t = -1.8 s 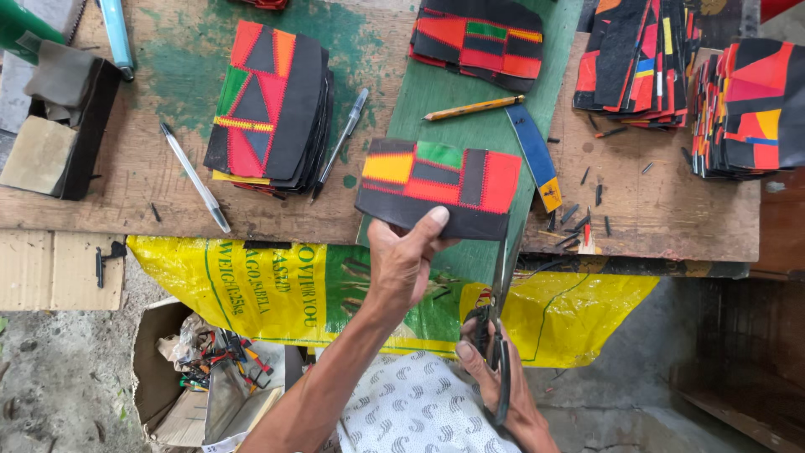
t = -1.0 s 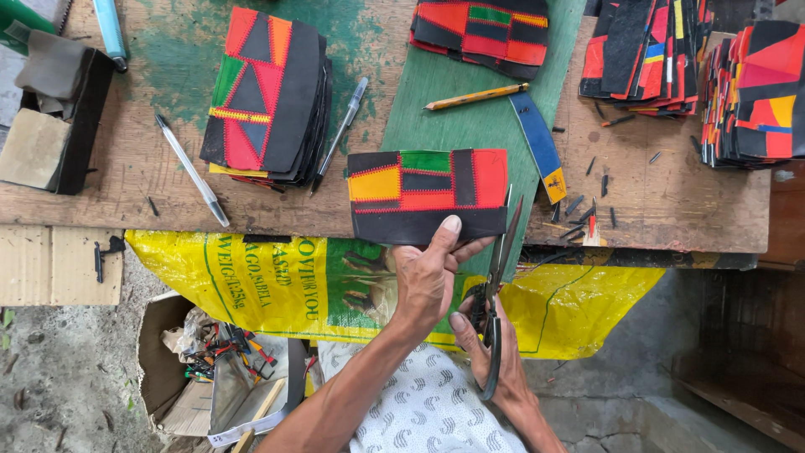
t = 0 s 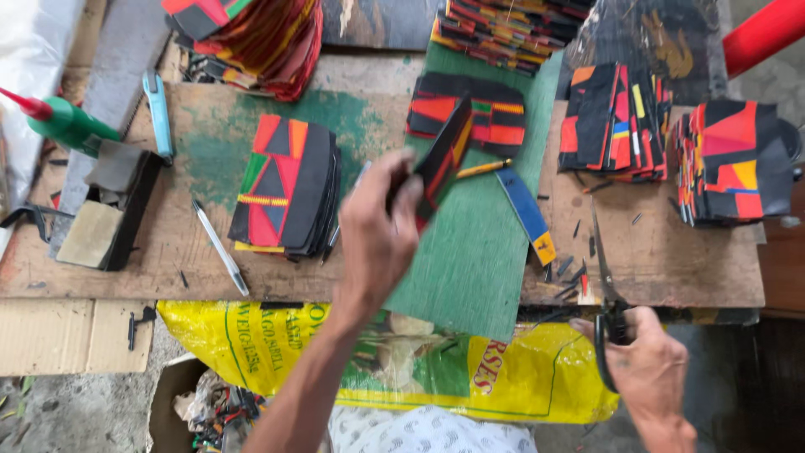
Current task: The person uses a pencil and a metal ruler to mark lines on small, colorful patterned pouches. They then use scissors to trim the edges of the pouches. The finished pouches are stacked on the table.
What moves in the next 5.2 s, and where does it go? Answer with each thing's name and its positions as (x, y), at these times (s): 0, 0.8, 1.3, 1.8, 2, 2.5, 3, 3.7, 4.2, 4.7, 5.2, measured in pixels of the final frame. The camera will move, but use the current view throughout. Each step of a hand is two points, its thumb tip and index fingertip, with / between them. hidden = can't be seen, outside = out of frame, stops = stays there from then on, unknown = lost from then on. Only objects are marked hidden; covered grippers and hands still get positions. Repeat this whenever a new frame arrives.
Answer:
patchwork pouch with yellow and green rectangles: (443, 157) (482, 41) (471, 106) (454, 111) (453, 110) (449, 135) stops
patchwork pouch with triangles and thin yellow stripe: (282, 182) (282, 182) (282, 182) (282, 182) (282, 182) (267, 204) (363, 199) (433, 263) (433, 263) (435, 260) (435, 268)
black-handled scissors: (609, 299) (594, 256) (571, 245) stops
yellow pencil: (482, 169) (482, 169) (482, 169) (482, 169) (482, 169) (482, 169) (482, 169) (459, 181) (438, 205) (319, 149) (390, 198)
blue ruler with yellow end: (526, 215) (526, 215) (526, 215) (526, 215) (526, 215) (515, 246) (551, 259) (541, 277) (461, 230) (390, 155) (430, 230)
left hand: (411, 187)/(407, 162) outside (418, 164)/(455, 66) (422, 124)/(412, 54) (408, 111)/(398, 66) (268, 181)/(272, 129) (301, 177)/(304, 154) (431, 182)/(439, 169) (420, 223)/(420, 213) (348, 184)/(348, 174) (385, 227)/(389, 220)
right hand: (580, 326)/(619, 328) (595, 288)/(622, 267) (482, 166)/(496, 76) (495, 140)/(525, 66) (511, 131)/(532, 79) (517, 263)/(521, 231) (557, 259)/(573, 241) (552, 279)/(559, 261) (476, 253)/(495, 216) (472, 305)/(482, 233) (523, 270)/(528, 258)

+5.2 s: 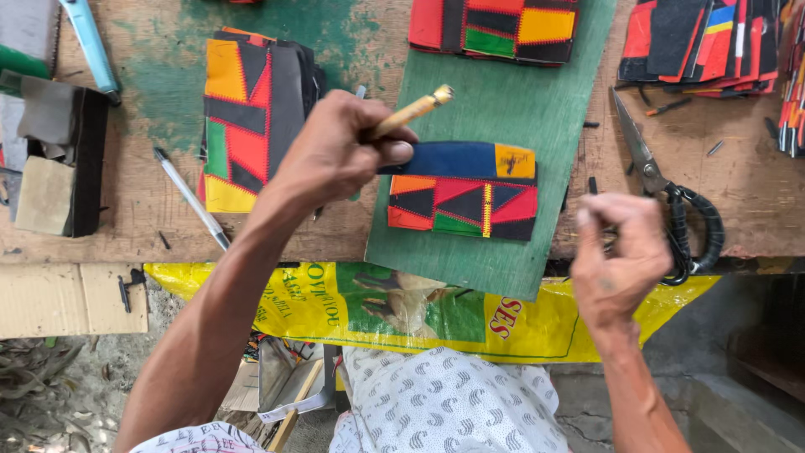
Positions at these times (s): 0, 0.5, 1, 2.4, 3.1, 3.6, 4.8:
yellow pencil: (405, 116) (443, 132) (444, 132) (453, 144) stops
blue ruler with yellow end: (460, 160) (470, 170) stops
left hand: (400, 151)/(406, 141) (429, 155)/(431, 146) (429, 156)/(429, 149) (415, 161)/(421, 151) (414, 158)/(421, 149) (412, 161)/(410, 153) (414, 158)/(416, 150)
right hand: (580, 211)/(592, 197) (506, 251)/(494, 207) (508, 254)/(493, 210) (533, 194)/(520, 167) (529, 191)/(532, 165) (540, 184)/(532, 165) (522, 195)/(504, 185)

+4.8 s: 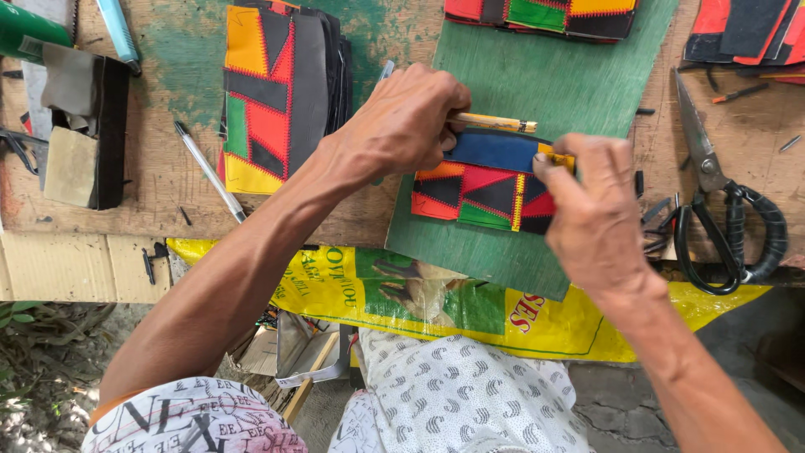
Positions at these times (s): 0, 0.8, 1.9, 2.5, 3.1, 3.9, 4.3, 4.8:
yellow pencil: (488, 122) (563, 71) (625, 146) (631, 123) (481, 115) (599, 89) (582, 106) (412, 124)
blue ruler with yellow end: (503, 152) (531, 160) (458, 148) (450, 145) (505, 157) (451, 148) (547, 159) (500, 156)
left hand: (440, 134)/(443, 125) (580, 112)/(586, 96) (589, 161)/(614, 143) (591, 143)/(612, 127) (480, 141)/(485, 119) (580, 131)/(586, 119) (554, 132)/(559, 118) (425, 133)/(429, 115)
right hand: (558, 182)/(539, 170) (493, 210)/(483, 161) (472, 217)/(474, 169) (479, 219)/(481, 173) (495, 214)/(469, 158) (483, 213)/(483, 164) (487, 214)/(483, 167) (498, 209)/(464, 147)

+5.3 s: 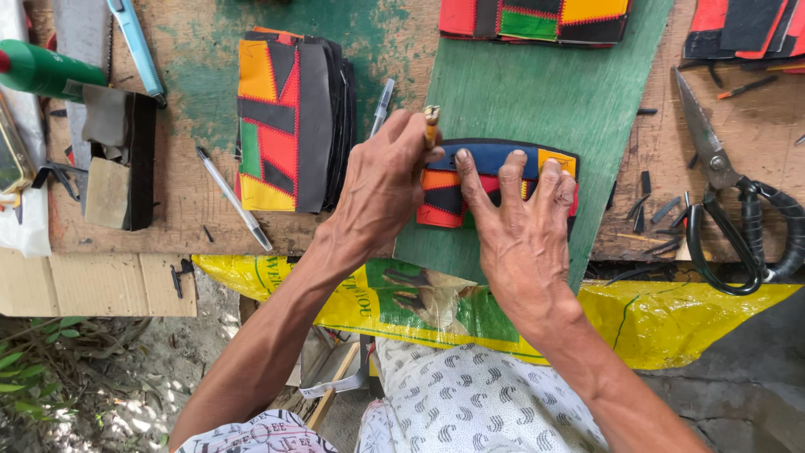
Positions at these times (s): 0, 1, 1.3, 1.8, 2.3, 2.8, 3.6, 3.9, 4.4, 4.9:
yellow pencil: (431, 131) (421, 121) (449, 137) (485, 86) (590, 120) (605, 131) (382, 124) (390, 132) (430, 140) (513, 103)
blue ruler with yellow end: (501, 160) (503, 159) (502, 164) (515, 164) (447, 148) (450, 147) (581, 122) (582, 124) (584, 123) (595, 120)
left hand: (437, 149)/(428, 137) (441, 146)/(439, 135) (443, 163)/(446, 148) (514, 135)/(517, 118) (547, 164)/(567, 149) (552, 173)/(573, 155) (425, 141)/(422, 134) (428, 143)/(424, 137) (444, 157)/(442, 145) (546, 140)/(546, 129)
right hand: (501, 213)/(462, 155) (498, 212)/(476, 158) (498, 214)/(475, 160) (487, 217)/(481, 170) (474, 221)/(481, 174) (476, 216)/(481, 173) (594, 168)/(598, 144) (583, 176)/(599, 148) (584, 171)/(601, 146) (587, 170)/(611, 140)

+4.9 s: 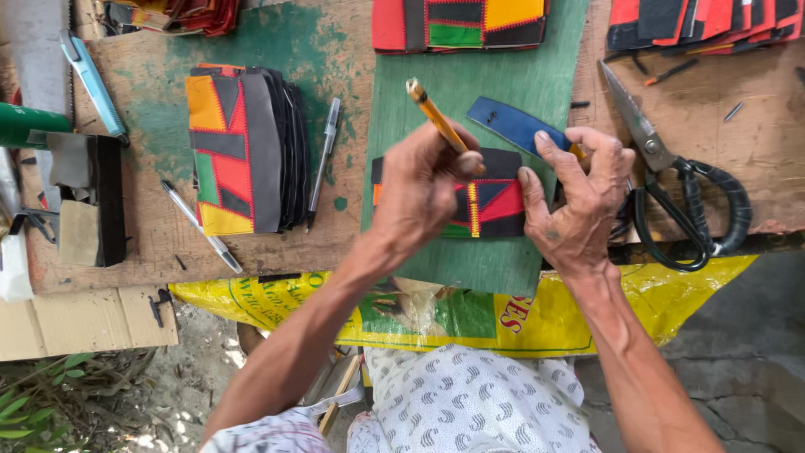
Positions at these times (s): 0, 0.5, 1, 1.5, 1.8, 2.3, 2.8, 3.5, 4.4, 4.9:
patchwork pouch with triangles and thin yellow stripe: (472, 195) (472, 195) (472, 195) (474, 192) (492, 199) (427, 241) (392, 251) (391, 269) (383, 279) (480, 32)
black-handled scissors: (657, 154) (657, 154) (657, 154) (657, 154) (657, 154) (657, 154) outside (497, 321) (515, 314) (693, 235)
yellow pencil: (441, 122) (463, 148) (517, 180) (155, 108) (328, 252) (334, 195) (339, 178) (363, 184) (349, 197) (341, 49)
blue ruler with yellow end: (522, 130) (526, 129) (559, 145) (554, 164) stops
left hand: (477, 153)/(475, 142) (489, 158)/(488, 150) (498, 193)/(509, 174) (172, 131)/(178, 128) (351, 251)/(348, 242) (398, 248)/(410, 222) (378, 261)/(388, 247) (393, 274)/(407, 258) (383, 271)/(385, 262) (433, 59)/(423, 71)
right hand: (525, 175)/(541, 146) (526, 174)/(542, 144) (560, 184)/(572, 157) (499, 232)/(511, 171) (516, 215)/(533, 176) (631, 259)/(644, 234) (705, 324)/(700, 275) (476, 357)/(489, 346) (500, 344)/(513, 358) (658, 278)/(730, 267)

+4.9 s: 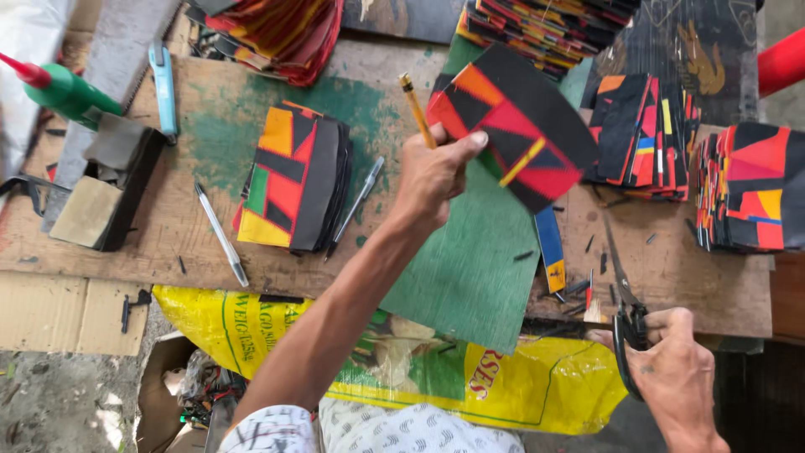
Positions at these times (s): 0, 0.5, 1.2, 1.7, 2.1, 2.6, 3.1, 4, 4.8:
patchwork pouch with triangles and thin yellow stripe: (518, 130) (510, 103) stops
patchwork pouch with two yellow corners: (289, 179) (293, 187) (460, 211) (464, 239) (455, 239) stops
black-handled scissors: (626, 306) (628, 274) (610, 251) stops
yellow pencil: (419, 116) (300, 147) (387, 161) (397, 201) (385, 203) (452, 162) (444, 184) (449, 186) (451, 192)
blue ruler with yellow end: (550, 244) (550, 244) (554, 229) (655, 245) (564, 259) (473, 194) (458, 214) (466, 216) (464, 217)
left hand: (482, 138)/(470, 145) (286, 144)/(289, 91) (407, 184)/(400, 176) (423, 226)/(423, 221) (394, 204)/(383, 177) (433, 186)/(439, 173) (428, 205)/(431, 197) (436, 209)/(432, 198) (429, 213)/(428, 201)
right hand: (604, 337)/(651, 331) (620, 305)/(654, 295) (545, 253)/(570, 224) (648, 256)/(653, 256) (577, 268)/(592, 241) (515, 249)/(521, 239) (470, 274)/(469, 255) (473, 276)/(465, 249) (471, 279)/(462, 250)

